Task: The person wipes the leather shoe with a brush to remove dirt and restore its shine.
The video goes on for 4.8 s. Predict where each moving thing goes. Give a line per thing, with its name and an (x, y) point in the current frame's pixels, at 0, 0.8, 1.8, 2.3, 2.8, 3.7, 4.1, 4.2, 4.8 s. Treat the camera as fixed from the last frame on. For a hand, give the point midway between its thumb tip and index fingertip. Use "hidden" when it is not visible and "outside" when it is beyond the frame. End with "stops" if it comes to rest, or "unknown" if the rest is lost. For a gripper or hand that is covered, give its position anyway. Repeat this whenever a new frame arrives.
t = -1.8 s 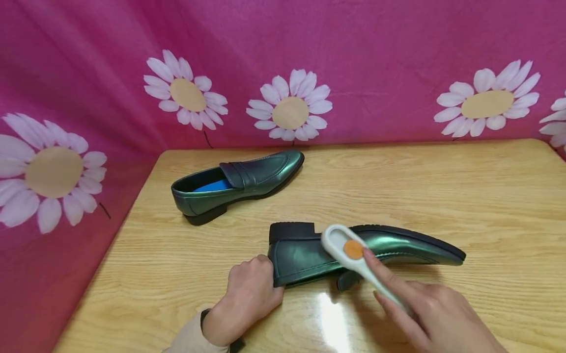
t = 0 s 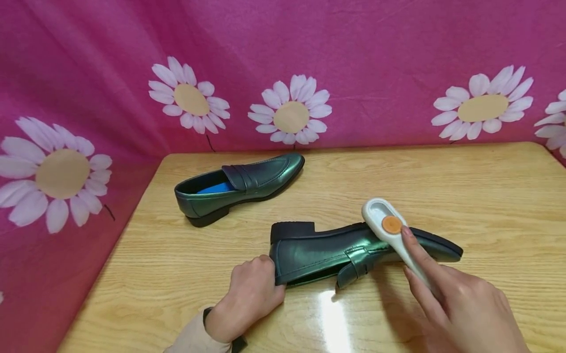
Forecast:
white shoe brush with orange button: (399, 238) (380, 248) (349, 272) (363, 256) (352, 263) (346, 267) (349, 258) (343, 260) (327, 272)
right hand: (396, 252) (380, 262) (361, 278) (369, 268) (357, 275) (354, 277) (351, 271) (344, 274) (335, 279)

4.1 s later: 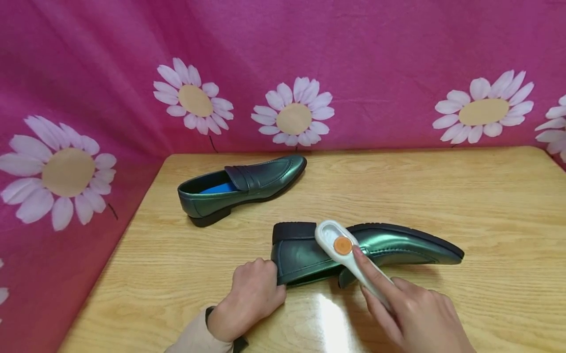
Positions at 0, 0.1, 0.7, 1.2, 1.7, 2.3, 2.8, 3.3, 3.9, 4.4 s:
white shoe brush with orange button: (351, 259) (346, 261) (329, 273) (339, 266) (349, 252) (317, 269) (296, 278) (310, 297) (311, 289) (360, 259)
left hand: (278, 280) (278, 281) (279, 281) (278, 281) (279, 281) (278, 281) (280, 280) (280, 284) (277, 283) (279, 261)
right hand: (353, 272) (346, 274) (337, 279) (345, 276) (352, 263) (323, 280) (310, 282) (315, 306) (323, 301) (369, 272)

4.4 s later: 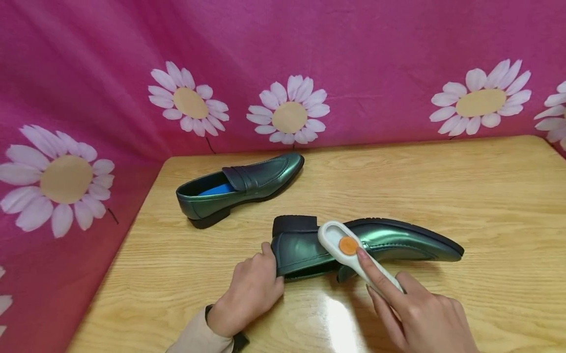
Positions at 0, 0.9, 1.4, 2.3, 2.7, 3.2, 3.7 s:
green leather loafer: (364, 244) (326, 261) (285, 228) (262, 217) (263, 216) (263, 212) hidden
white shoe brush with orange button: (356, 256) (448, 239) (438, 242) (428, 247) (427, 249) (424, 249) hidden
left hand: (278, 260) (251, 248) (224, 244) (207, 228) (207, 229) (213, 225) unknown
right hand: (366, 268) (451, 246) (444, 250) (435, 253) stops

